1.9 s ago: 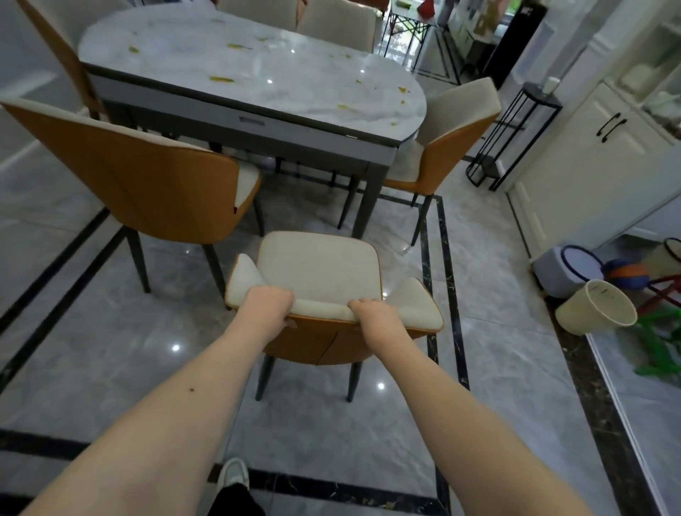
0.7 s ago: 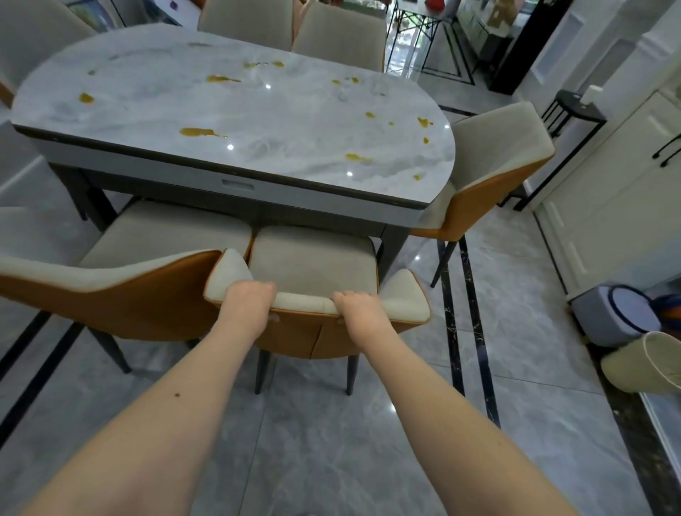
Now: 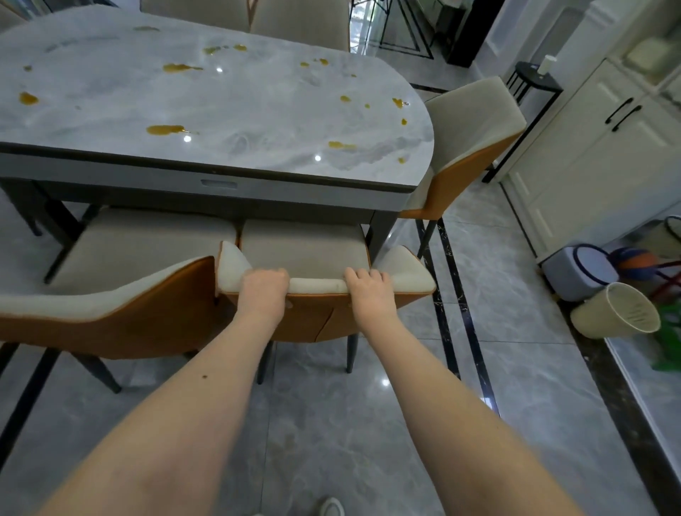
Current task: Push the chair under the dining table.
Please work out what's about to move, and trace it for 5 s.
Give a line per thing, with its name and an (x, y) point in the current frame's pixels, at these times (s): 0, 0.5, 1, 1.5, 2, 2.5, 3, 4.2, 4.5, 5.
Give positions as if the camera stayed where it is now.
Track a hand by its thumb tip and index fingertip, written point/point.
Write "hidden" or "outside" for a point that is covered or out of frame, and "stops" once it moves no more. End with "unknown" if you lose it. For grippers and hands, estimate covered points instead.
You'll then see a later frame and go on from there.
orange and beige dining chair: (314, 283) (315, 285) (327, 291) stops
orange and beige dining chair: (463, 149) (463, 149) (463, 149) (463, 149) (463, 149) (482, 131) (460, 142) (446, 148) stops
left hand: (286, 297)/(279, 279) (281, 310)/(284, 279) (425, 316)/(432, 288) (565, 271)/(562, 255) (560, 188)/(558, 181) (554, 132)/(549, 123) (536, 109)/(525, 99) (511, 119)/(503, 119) (510, 121)/(504, 120) (512, 119)/(508, 116)
right hand: (352, 301)/(345, 274) (358, 335)/(352, 285) (470, 331)/(475, 299) (617, 286)/(621, 262) (603, 198)/(603, 180) (589, 145)/(585, 130) (569, 106)/(559, 94) (502, 96)/(495, 97) stops

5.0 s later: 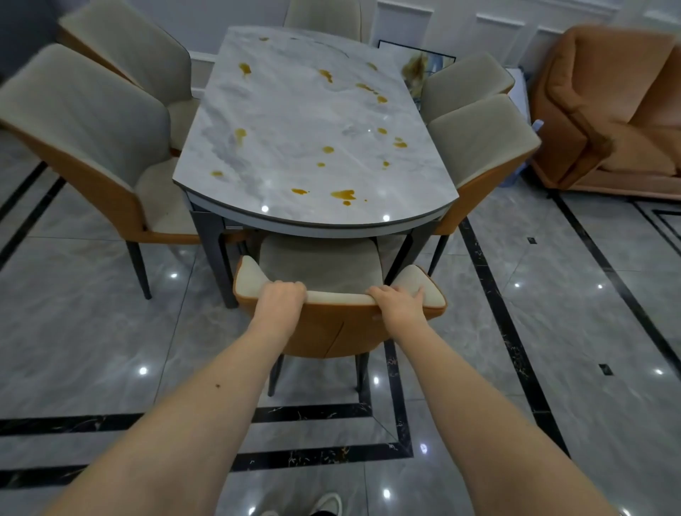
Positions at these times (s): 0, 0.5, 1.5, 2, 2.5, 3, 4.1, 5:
orange and beige dining chair: (335, 300) (336, 298) (337, 294) (338, 293) (339, 295) (340, 296) (335, 292) (316, 307)
left hand: (293, 301)/(296, 290) (295, 294)/(299, 285) (298, 292)/(299, 280) (296, 291)/(299, 280) (293, 294)/(298, 281) (293, 297)/(297, 281) (298, 302)/(300, 279) (515, 265)/(508, 257)
right hand: (376, 312)/(365, 294) (380, 304)/(370, 292) (382, 304)/(369, 284) (381, 303)/(370, 287) (384, 306)/(373, 289) (382, 305)/(371, 290) (379, 302)/(374, 280) (566, 275)/(559, 255)

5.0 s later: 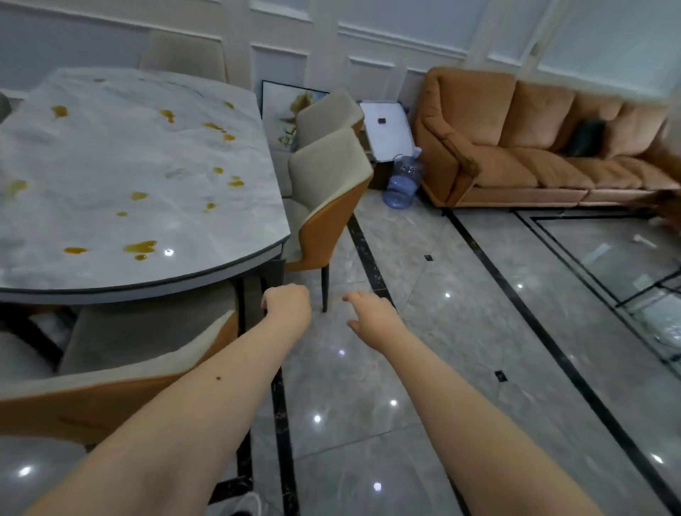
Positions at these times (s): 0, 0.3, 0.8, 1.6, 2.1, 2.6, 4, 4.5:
orange and beige dining chair: (321, 200) (321, 200) (321, 200) (333, 185) (323, 193) (321, 200) (317, 205) (317, 207)
left hand: (290, 314)/(292, 302) (347, 252)/(349, 254) (385, 192)/(383, 187) (378, 157)/(359, 153) (374, 165)/(353, 171) (373, 165)/(354, 171) (366, 170)/(358, 172) (367, 171)/(360, 171)
right hand: (348, 316)/(345, 293) (389, 271)/(386, 251) (413, 209)/(411, 198) (388, 155)/(378, 145) (359, 150)/(345, 149) (357, 156)/(349, 154) (358, 149)/(351, 149) (358, 149)/(352, 150)

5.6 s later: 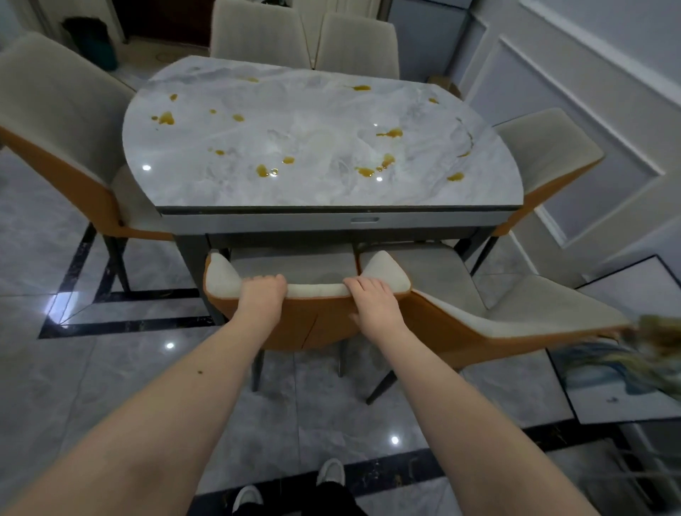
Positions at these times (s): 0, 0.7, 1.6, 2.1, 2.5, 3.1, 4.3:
orange and beige dining chair: (305, 295) (282, 296) (282, 296) (282, 296) (282, 296) (287, 293) (298, 305)
orange and beige dining chair: (473, 311) (478, 318) (483, 317) (481, 312) (484, 310) (510, 315) (487, 317)
left hand: (271, 307)/(275, 287) (464, 340)/(466, 301) (507, 339)/(499, 323) (490, 323)/(485, 314) (488, 325)/(485, 309) (419, 320)/(415, 284) (297, 313)/(298, 306)
right hand: (350, 306)/(344, 274) (495, 328)/(496, 299) (558, 338)/(550, 320) (544, 326)/(540, 309) (546, 327)/(543, 310) (462, 327)/(452, 294) (377, 315)/(367, 302)

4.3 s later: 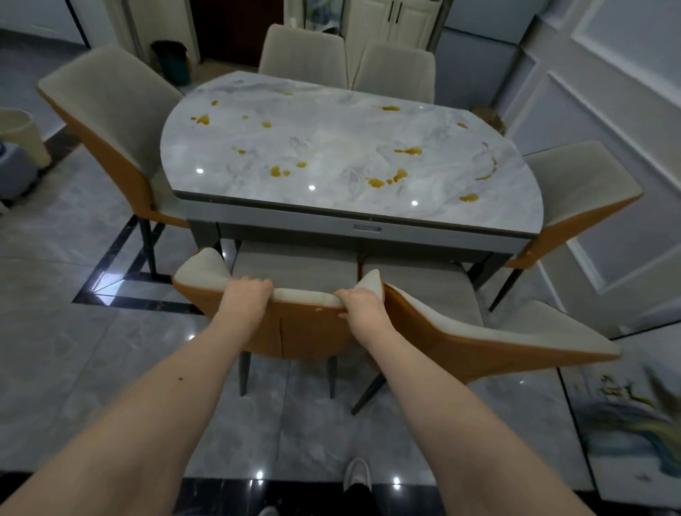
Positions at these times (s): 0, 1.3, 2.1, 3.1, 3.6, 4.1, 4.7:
orange and beige dining chair: (289, 301) (283, 307) (271, 308) stops
orange and beige dining chair: (463, 328) (463, 328) (474, 339) (456, 328) (449, 327) (444, 325) (438, 323)
left hand: (261, 293)/(264, 287) (285, 326)/(291, 304) (439, 350)/(436, 322) (455, 345)/(462, 319) stops
right hand: (341, 309)/(335, 296) (346, 333)/(339, 301) (503, 366)/(494, 327) (527, 351)/(517, 325) (527, 348)/(518, 324) stops

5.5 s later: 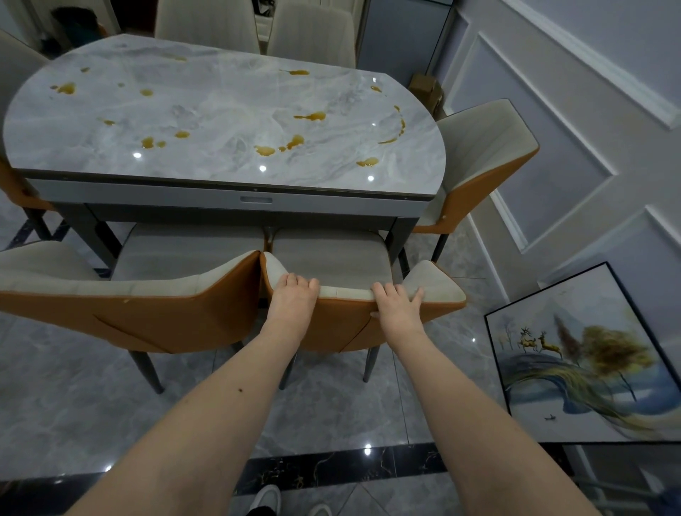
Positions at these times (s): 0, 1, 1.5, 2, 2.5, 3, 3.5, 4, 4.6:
orange and beige dining chair: (346, 293) (290, 283) stops
orange and beige dining chair: (479, 163) (479, 163) (479, 163) (495, 151) (485, 149) (473, 156) (471, 159) stops
left hand: (300, 311)/(310, 280) (517, 284)/(501, 272) (543, 219)/(535, 216) (542, 154)/(531, 148) (544, 146)/(519, 139) (541, 128)/(501, 142) (532, 129)/(501, 140) (518, 137)/(508, 142) (518, 137)/(508, 142)
right hand: (375, 305)/(370, 285) (548, 283)/(539, 261) (570, 228)/(565, 209) (564, 159)/(559, 143) (544, 129)/(533, 116) (520, 132)/(501, 129) (519, 137)/(499, 139) (512, 126)/(501, 127) (506, 124)/(502, 127)

